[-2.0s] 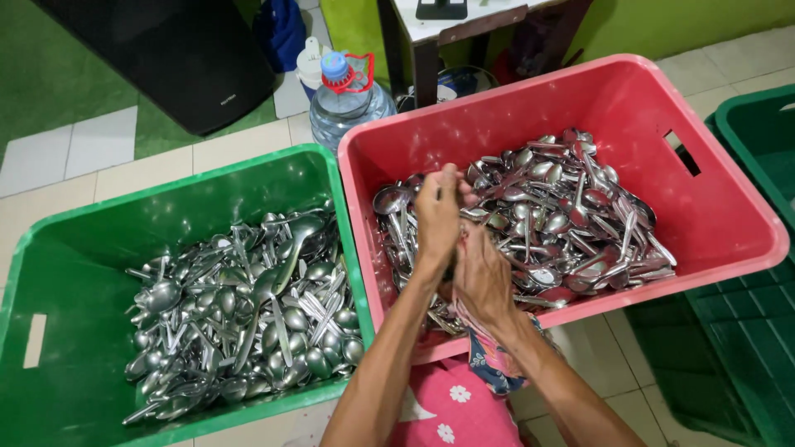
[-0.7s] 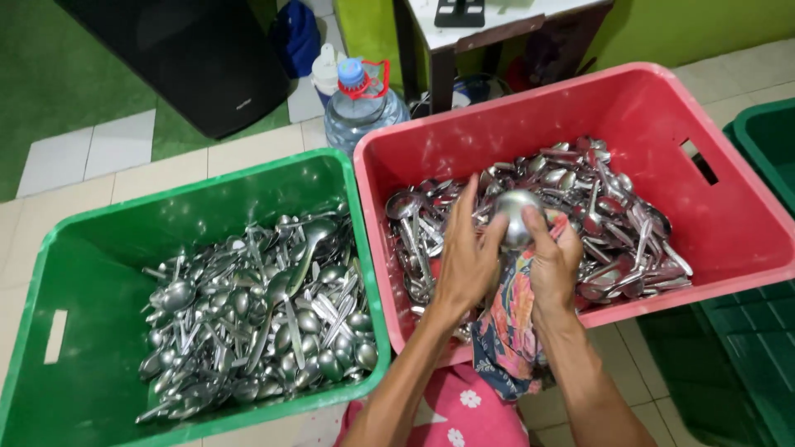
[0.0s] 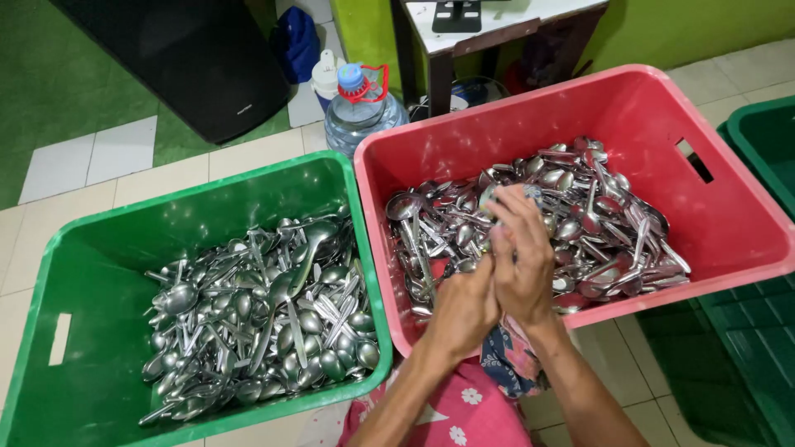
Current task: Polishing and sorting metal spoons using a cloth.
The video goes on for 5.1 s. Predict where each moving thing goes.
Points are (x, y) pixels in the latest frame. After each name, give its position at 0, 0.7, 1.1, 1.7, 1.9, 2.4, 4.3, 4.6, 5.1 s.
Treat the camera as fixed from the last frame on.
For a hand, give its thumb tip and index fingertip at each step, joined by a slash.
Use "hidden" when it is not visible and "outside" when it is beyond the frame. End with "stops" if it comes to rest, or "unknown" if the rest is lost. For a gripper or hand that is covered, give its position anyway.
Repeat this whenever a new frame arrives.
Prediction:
floral cloth: (509, 341) (507, 309) (487, 330) (531, 340) (532, 319) (660, 289) outside (658, 333) (595, 246)
short steel ladle: (499, 205) (507, 201) (473, 233) (429, 211) (403, 211) hidden (269, 324) stops
left hand: (485, 271)/(484, 271) (495, 285)/(494, 243) (470, 197)/(497, 217) (407, 170)/(434, 187) (397, 159)/(407, 171) (507, 302)/(490, 256) outside (630, 274)/(613, 263) (420, 237)/(417, 231)
right hand: (511, 216)/(506, 198) (504, 223)/(501, 230) (465, 264)/(459, 276) (453, 283)/(449, 246) (572, 264)/(567, 244) (745, 287)/(765, 192) unknown

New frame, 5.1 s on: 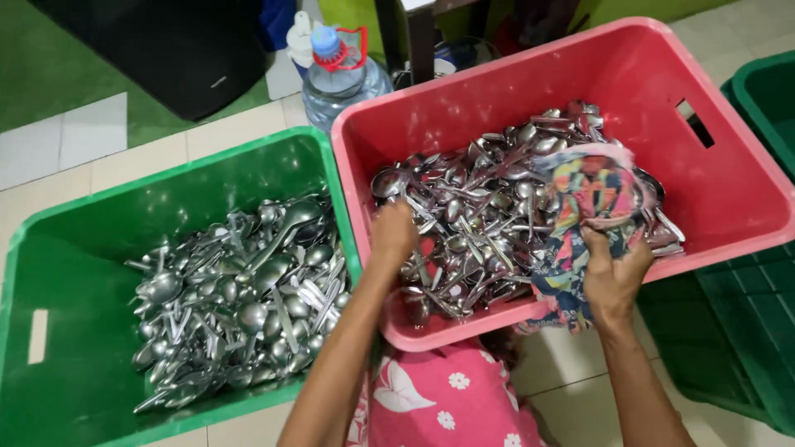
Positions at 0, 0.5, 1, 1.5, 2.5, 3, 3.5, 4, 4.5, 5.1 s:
floral cloth: (584, 230) (580, 220) (584, 222) (580, 228) (553, 255) (501, 251) (509, 235) (494, 243) (524, 243) (511, 254)
bunch of steel ladles: hidden hidden hidden (390, 183) (395, 208) (472, 234) (480, 236) (472, 238) (494, 223) (483, 234)
left hand: (405, 222)/(402, 216) (412, 201)/(411, 198) (406, 197)/(402, 189) (411, 211)/(407, 209) (433, 251)/(424, 248) (454, 258)/(460, 275) (457, 264)/(461, 283) (455, 267)/(459, 288) (452, 258)/(460, 279) (468, 278)/(465, 280)
right hand: (590, 232)/(592, 222) (593, 226)/(592, 220) (594, 225)/(592, 218) (591, 221)/(590, 221) (571, 214)/(596, 201) (480, 227)/(493, 194) (488, 201)/(507, 193) (476, 211)/(498, 180) (560, 177)/(567, 184) (493, 203)/(499, 189)

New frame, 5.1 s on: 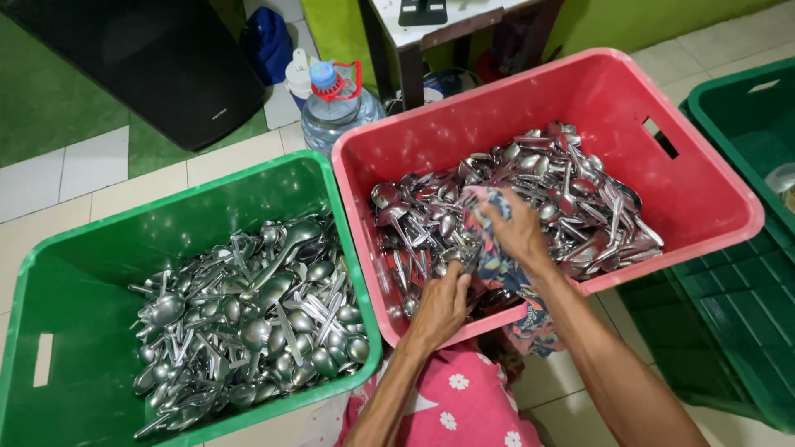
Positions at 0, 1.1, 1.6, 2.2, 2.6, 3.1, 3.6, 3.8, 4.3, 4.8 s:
floral cloth: (503, 255) (498, 234) (496, 263) (489, 267) (516, 260) (481, 268) (486, 218) (508, 236) (525, 279) (528, 280)
bunch of steel ladles: (477, 236) (510, 184) (472, 192) (427, 184) (464, 190) (408, 184) (425, 192) (456, 189) (424, 189) (448, 179)
left hand: (465, 275)/(462, 278) (535, 286)/(514, 238) (476, 171)/(468, 155) (391, 123)/(425, 152) (446, 147)/(450, 162) (371, 131)/(403, 143) (387, 131)/(435, 140) (449, 148)/(478, 154) (375, 133)/(427, 137) (451, 188)/(454, 169)
right hand: (484, 208)/(489, 195) (512, 197)/(509, 201) (492, 217)/(471, 210) (469, 254)/(449, 228) (458, 234)/(469, 188) (441, 251)/(452, 228) (468, 220)/(490, 197) (448, 234)/(459, 207) (437, 260)/(441, 248) (452, 252)/(448, 248)

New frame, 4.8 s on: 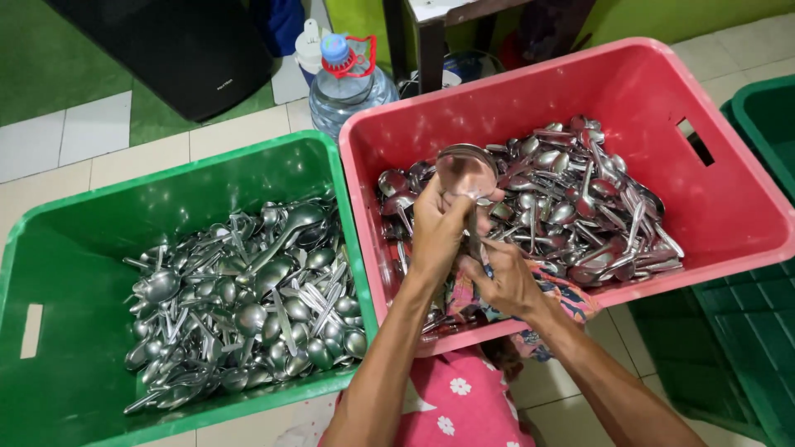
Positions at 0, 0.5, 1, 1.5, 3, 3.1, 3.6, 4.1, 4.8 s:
floral cloth: (547, 296) (548, 299) (550, 298) (506, 238) (553, 254) (551, 252) (545, 266) (547, 261) (566, 253)
bunch of steel ladles: (467, 180) (465, 185) (461, 185) (420, 198) hidden hidden hidden hidden hidden
long-handled steel ladle: hidden hidden hidden hidden (405, 198) (432, 178) (513, 205) (521, 208) (509, 185)
left hand: (471, 191)/(476, 171) (478, 196)/(477, 180) (479, 192)/(461, 158) (393, 158)/(435, 148) (423, 212)/(422, 212) (437, 199)/(442, 201) (501, 218)/(508, 214) (506, 227)/(501, 238) (472, 204)/(472, 208)
right hand: (465, 259)/(461, 254) (463, 263)/(460, 263) (463, 259)/(462, 253) (527, 214)/(513, 198) (590, 191)/(583, 216) (589, 191)/(582, 215) (513, 212)/(521, 185) (579, 180)/(562, 181) (584, 176)/(560, 186)

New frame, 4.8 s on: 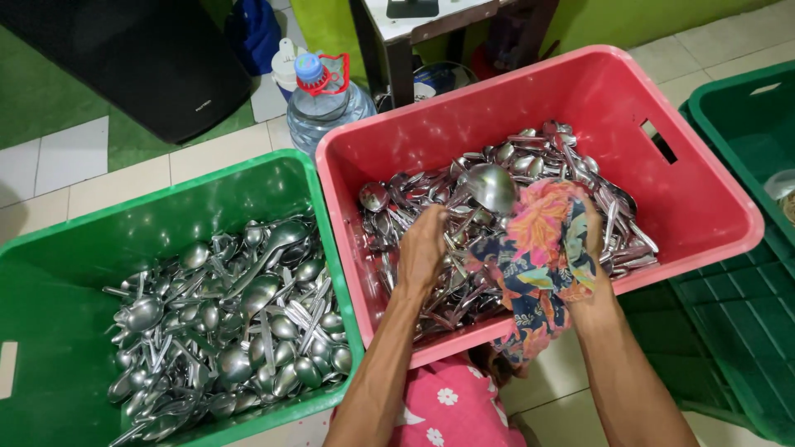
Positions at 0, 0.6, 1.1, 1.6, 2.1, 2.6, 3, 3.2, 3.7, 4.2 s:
floral cloth: (537, 258) (486, 278) (492, 295) (489, 309) (483, 301) (461, 287) (473, 281) (470, 281) (493, 278) (483, 282)
long-handled steel ladle: (478, 195) (470, 185) (462, 213) (459, 228) (403, 195) (358, 183) (407, 140) (389, 136) (445, 227) (438, 229)
left hand: (444, 215)/(446, 219) (455, 229)/(458, 222) (468, 234)/(439, 180) (485, 236)/(483, 188) (395, 145)/(407, 133) (301, 82)/(329, 79) (413, 165)/(444, 172) (418, 169)/(436, 171) (422, 258)/(428, 279) (458, 249)/(437, 209)
right hand: (548, 182)/(526, 193) (463, 208)/(463, 198) (452, 221)/(453, 209) (442, 253)/(439, 221) (420, 235)/(435, 211) (425, 254)/(426, 228) (459, 212)/(454, 215) (471, 208)/(459, 205) (483, 201)/(495, 184) (482, 206)/(471, 215)

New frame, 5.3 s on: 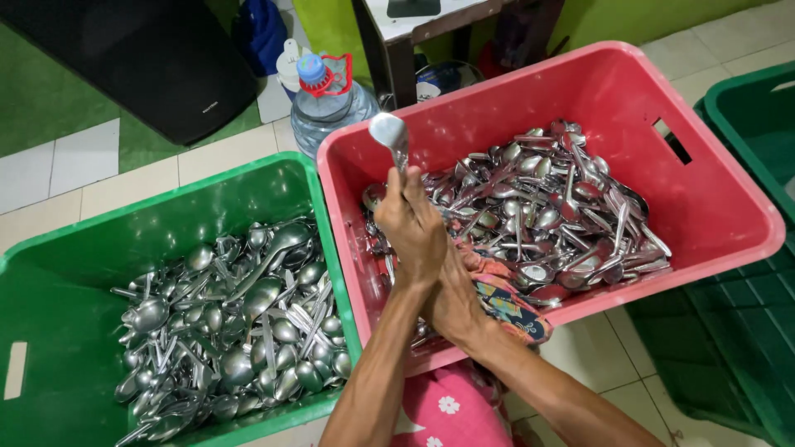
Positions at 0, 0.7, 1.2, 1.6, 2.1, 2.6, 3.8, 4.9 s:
floral cloth: (499, 296) (481, 274) (477, 316) (461, 294) (490, 299) (478, 327) (520, 270) (540, 267)
long-handled steel ladle: (405, 186) (376, 226) (385, 188) (369, 202) (386, 198) (385, 190) (486, 273) hidden
left hand: (413, 173)/(424, 186) (330, 168)/(353, 198) (389, 182)/(401, 181) (413, 215)/(435, 202) (428, 229)/(450, 191) (441, 233)/(452, 199) (439, 303)/(463, 284) (341, 291)/(254, 256)
right hand: (420, 279)/(423, 238) (499, 214)/(477, 226) (437, 252)/(435, 243) (471, 245)/(465, 247) (437, 260)/(438, 239) (460, 259)/(443, 239) (566, 171)/(552, 193) (574, 224)/(572, 200)

